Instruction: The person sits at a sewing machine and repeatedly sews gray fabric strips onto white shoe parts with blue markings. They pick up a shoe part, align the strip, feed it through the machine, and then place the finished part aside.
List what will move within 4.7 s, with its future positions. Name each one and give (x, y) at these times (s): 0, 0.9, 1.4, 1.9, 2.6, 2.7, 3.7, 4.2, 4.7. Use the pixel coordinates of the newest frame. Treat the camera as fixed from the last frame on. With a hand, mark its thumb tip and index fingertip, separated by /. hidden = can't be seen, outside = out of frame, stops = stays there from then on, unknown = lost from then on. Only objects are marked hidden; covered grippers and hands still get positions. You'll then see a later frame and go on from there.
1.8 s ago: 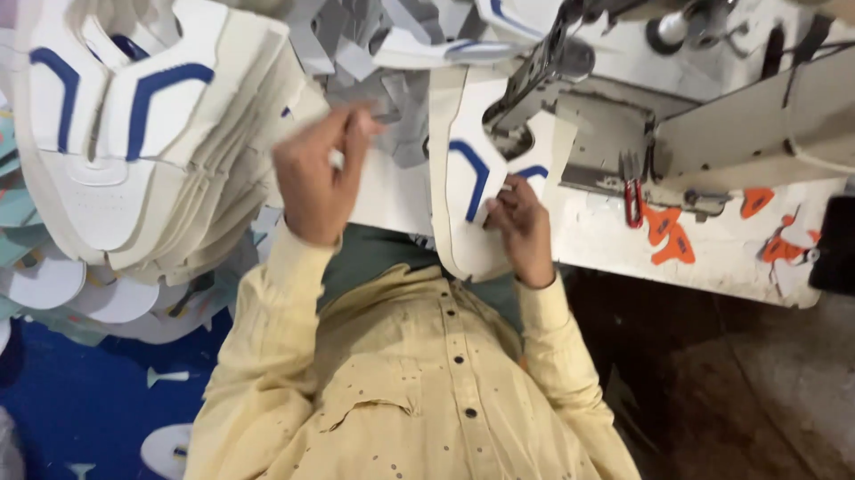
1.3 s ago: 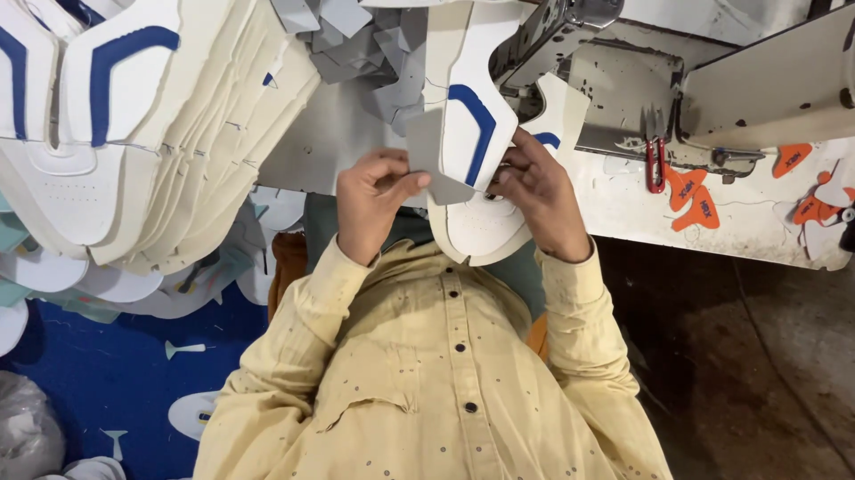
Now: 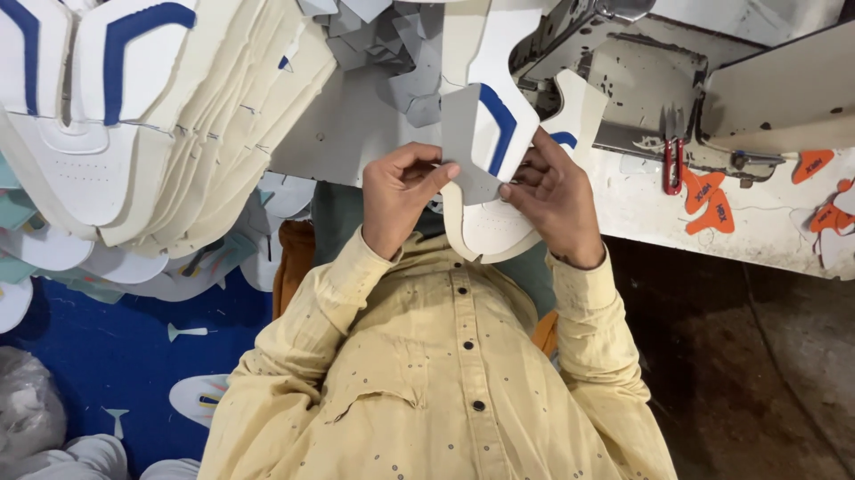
white shoe upper with blue stripes: (508, 136) (505, 134) (554, 153) (531, 88) (520, 45) (525, 47) (597, 50) (606, 32) (580, 66)
gray fabric strip: (462, 144) (463, 162) (503, 156) (478, 93) (498, 36) (503, 39) (565, 21) (573, 8) (557, 26)
black scissors: hidden hidden hidden hidden hidden hidden (501, 12) (501, 12) (460, 159)
left hand: (452, 168)/(446, 163) (471, 163)/(448, 110) (514, 159)/(510, 141) (548, 44)/(559, 46) outside outside (563, 23)/outside (558, 22)/outside outside
right hand: (499, 191)/(523, 120) (504, 204)/(526, 143) (496, 224)/(530, 185) (479, 143)/(521, 105) (509, 86)/(534, 53) (515, 94)/(537, 60) (588, 101)/(601, 76) (624, 93)/(659, 44) (481, 183)/(497, 156)

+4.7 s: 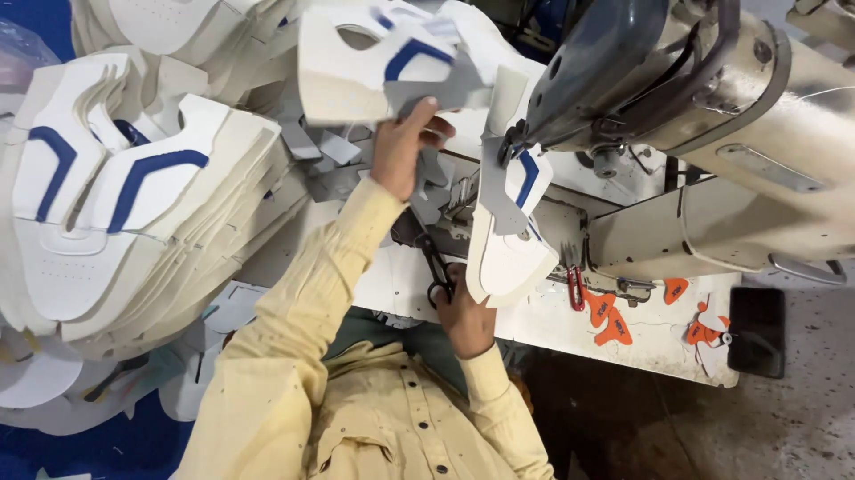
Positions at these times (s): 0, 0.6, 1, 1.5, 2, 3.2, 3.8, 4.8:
white shoe upper with blue stripes: (512, 213) (512, 213) (512, 213) (518, 193) (513, 208) (507, 200) (507, 195) (482, 187)
gray fabric strip: (496, 189) (496, 189) (496, 189) (496, 176) (487, 190) (487, 182) (497, 185) (491, 157)
white shoe upper with blue stripes and gray trim: (401, 64) (411, 103) (377, 61) (453, 20) stops
black scissors: (434, 264) (431, 212) (429, 212) (451, 221) stops
left hand: (430, 102)/(442, 106) (424, 162)/(426, 139) (406, 111)/(414, 104) (501, 197)/(472, 141) (500, 210)/(476, 161) (485, 182)/(476, 152) (490, 163)/(491, 142) (485, 162)/(495, 139)
right hand: (443, 288)/(455, 267) (431, 228)/(422, 235) (425, 246)/(428, 251) (492, 303)/(483, 301) (533, 224)/(526, 215) (511, 220)/(520, 225) (511, 209)/(518, 214) (491, 188)/(487, 199)

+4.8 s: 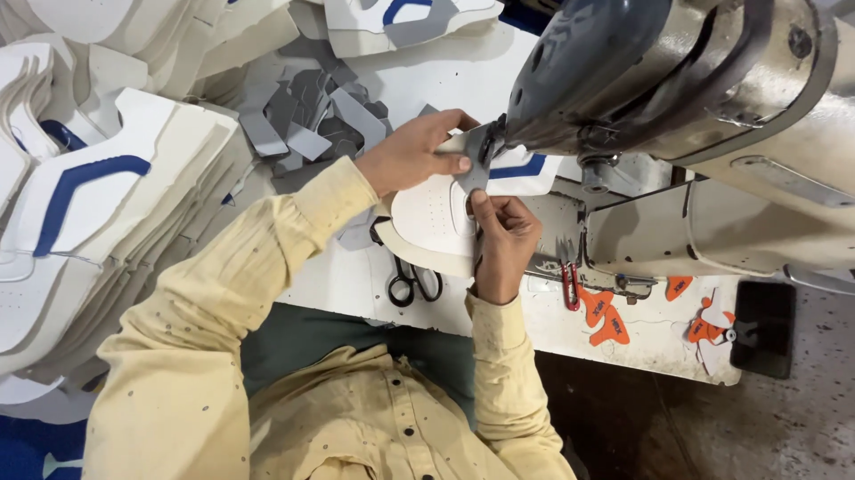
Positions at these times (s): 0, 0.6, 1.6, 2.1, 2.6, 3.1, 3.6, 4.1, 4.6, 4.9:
white shoe upper with blue stripes: (468, 193) (458, 188) (484, 165) (486, 160) (485, 156) (485, 157) (446, 158) (433, 117) (436, 89) (409, 140)
gray fabric strip: (477, 160) (477, 134) (449, 133) (439, 137) (428, 129) (432, 124) (429, 177) (429, 140) (439, 119) hidden
left hand: (471, 166)/(481, 137) (476, 146)/(486, 123) (461, 164)/(445, 132) (465, 155)/(462, 131) (462, 153)/(447, 134) (458, 147)/(452, 142) (461, 189)/(455, 198) (460, 150)/(467, 156) (461, 144)/(467, 143) (404, 253)/(404, 218)
right hand: (478, 195)/(474, 206) (472, 289)/(493, 256) (548, 243)/(549, 198) (515, 226)/(535, 191) (525, 202)/(534, 170) (521, 200)/(537, 168) (532, 197)/(541, 174) (547, 164)/(548, 155) (558, 118)/(540, 102) (540, 186)/(526, 181)

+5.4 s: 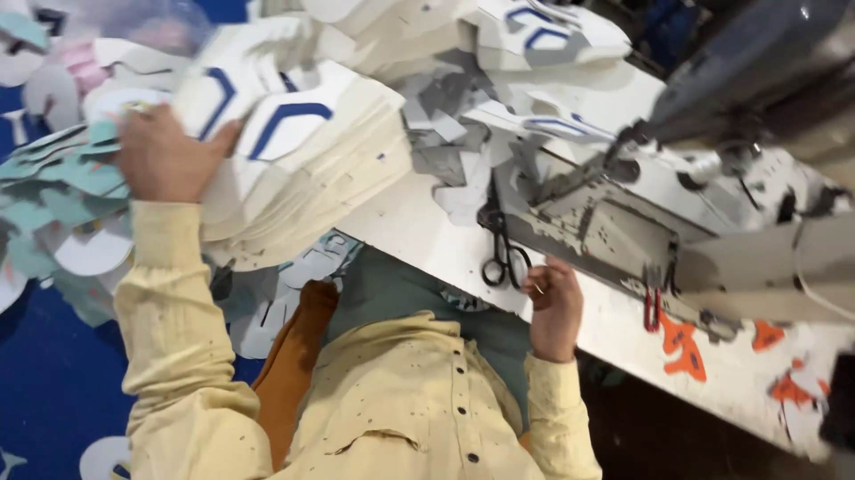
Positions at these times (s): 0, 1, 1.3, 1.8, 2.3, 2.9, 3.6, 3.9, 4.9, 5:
white shoe upper with blue stripes: (254, 120) (556, 281) (553, 268) (530, 265) (536, 271) (533, 265) (533, 264) (540, 255) (537, 268) (538, 270)
gray fabric strip: hidden hidden hidden (462, 248) (501, 257) (498, 258) (497, 260) (507, 265) (501, 283) (502, 287)
left hand: (238, 129)/(169, 120) (523, 169)/(492, 144) (495, 144)/(486, 128) (456, 266)/(454, 259) (495, 279)/(492, 273) (497, 281)/(486, 283) (495, 285)/(483, 283) (499, 286)/(498, 261) (512, 258)/(519, 256) (514, 259)/(518, 260)
right hand: (566, 276)/(553, 261) (536, 306)/(561, 286) (537, 293)/(555, 281) (535, 288)/(546, 256) (540, 285)/(551, 255) (523, 300)/(548, 255) (522, 301)/(550, 253) (527, 304)/(558, 254) (522, 323)/(559, 280) (521, 326)/(559, 284)

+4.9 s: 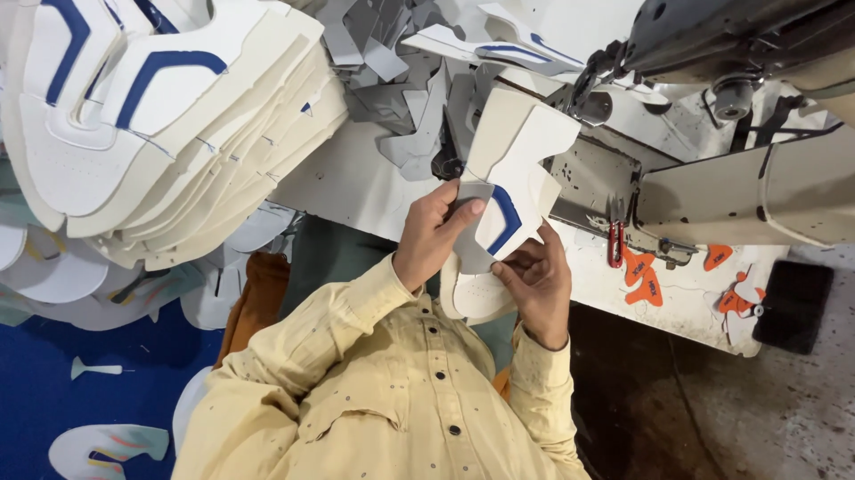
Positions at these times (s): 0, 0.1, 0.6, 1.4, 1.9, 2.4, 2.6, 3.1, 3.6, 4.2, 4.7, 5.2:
white shoe upper with blue stripes: (514, 51) (514, 51) (514, 51) (514, 51) (514, 51) (514, 51) (514, 51) (514, 51) (514, 51) outside outside outside
gray fabric strip: hidden hidden hidden (538, 24) (538, 24) (538, 24) (538, 24) hidden hidden outside outside outside
white shoe upper with blue stripes: (508, 207) (509, 208) (553, 213) (507, 153) (533, 160) (562, 159) (569, 158) (584, 142) (596, 142) stops
gray fabric strip: (470, 229) (472, 233) (495, 234) (489, 139) (524, 144) (544, 133) (548, 131) (565, 105) (575, 106) stops
black scissors: (448, 160) (448, 160) (448, 160) (448, 160) (448, 160) (448, 160) (448, 160) (448, 160) (448, 160) (476, 185) (542, 98) (539, 87)
left hand: (481, 203)/(488, 196) (483, 204)/(487, 201) (541, 198)/(518, 198) (546, 103)/(548, 110) (564, 90)/(546, 84) (548, 132)/(541, 98) (552, 131)/(543, 97) (571, 94)/(561, 68) (542, 96)/(543, 68) (489, 11)/outside (479, 18)/outside (477, 13)/outside
right hand: (495, 265)/(532, 215) (494, 268)/(532, 219) (493, 267)/(531, 237) (497, 174)/(524, 146) (538, 178)/(557, 156) (555, 193)/(557, 184) (564, 188)/(566, 180) (580, 161)/(583, 151) (576, 272)/(568, 268) (480, 226)/(477, 207) (546, 138)/(509, 108) (538, 127)/(511, 102)

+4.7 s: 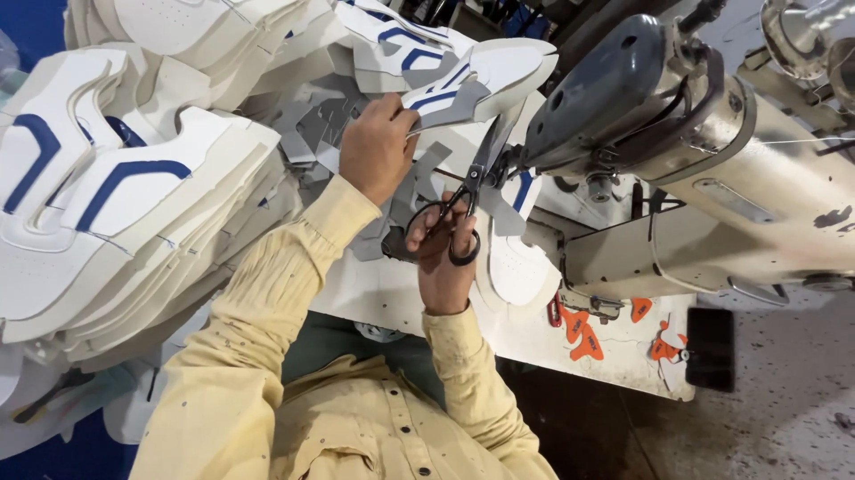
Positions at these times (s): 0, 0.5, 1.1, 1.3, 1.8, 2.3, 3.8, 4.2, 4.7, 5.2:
white shoe upper with blue stripes: (518, 227) (518, 227) (518, 227) (518, 227) (519, 227) (505, 218) (471, 214) (471, 207) (465, 200) (487, 214)
gray fabric strip: (497, 203) (497, 203) (497, 203) (497, 203) (490, 196) (486, 195) (486, 184) (487, 173) (482, 150) (487, 151)
black scissors: (468, 193) (464, 186) (402, 249) (435, 265) (449, 232) stops
right hand: (476, 221)/(445, 200) (470, 213)/(447, 194) (394, 294)/(403, 269) (439, 297)/(439, 270) (584, 263)/(607, 240) (507, 230)/(513, 226) (486, 217)/(483, 229) (487, 203)/(480, 216) (504, 264)/(502, 248) (499, 279)/(517, 256)

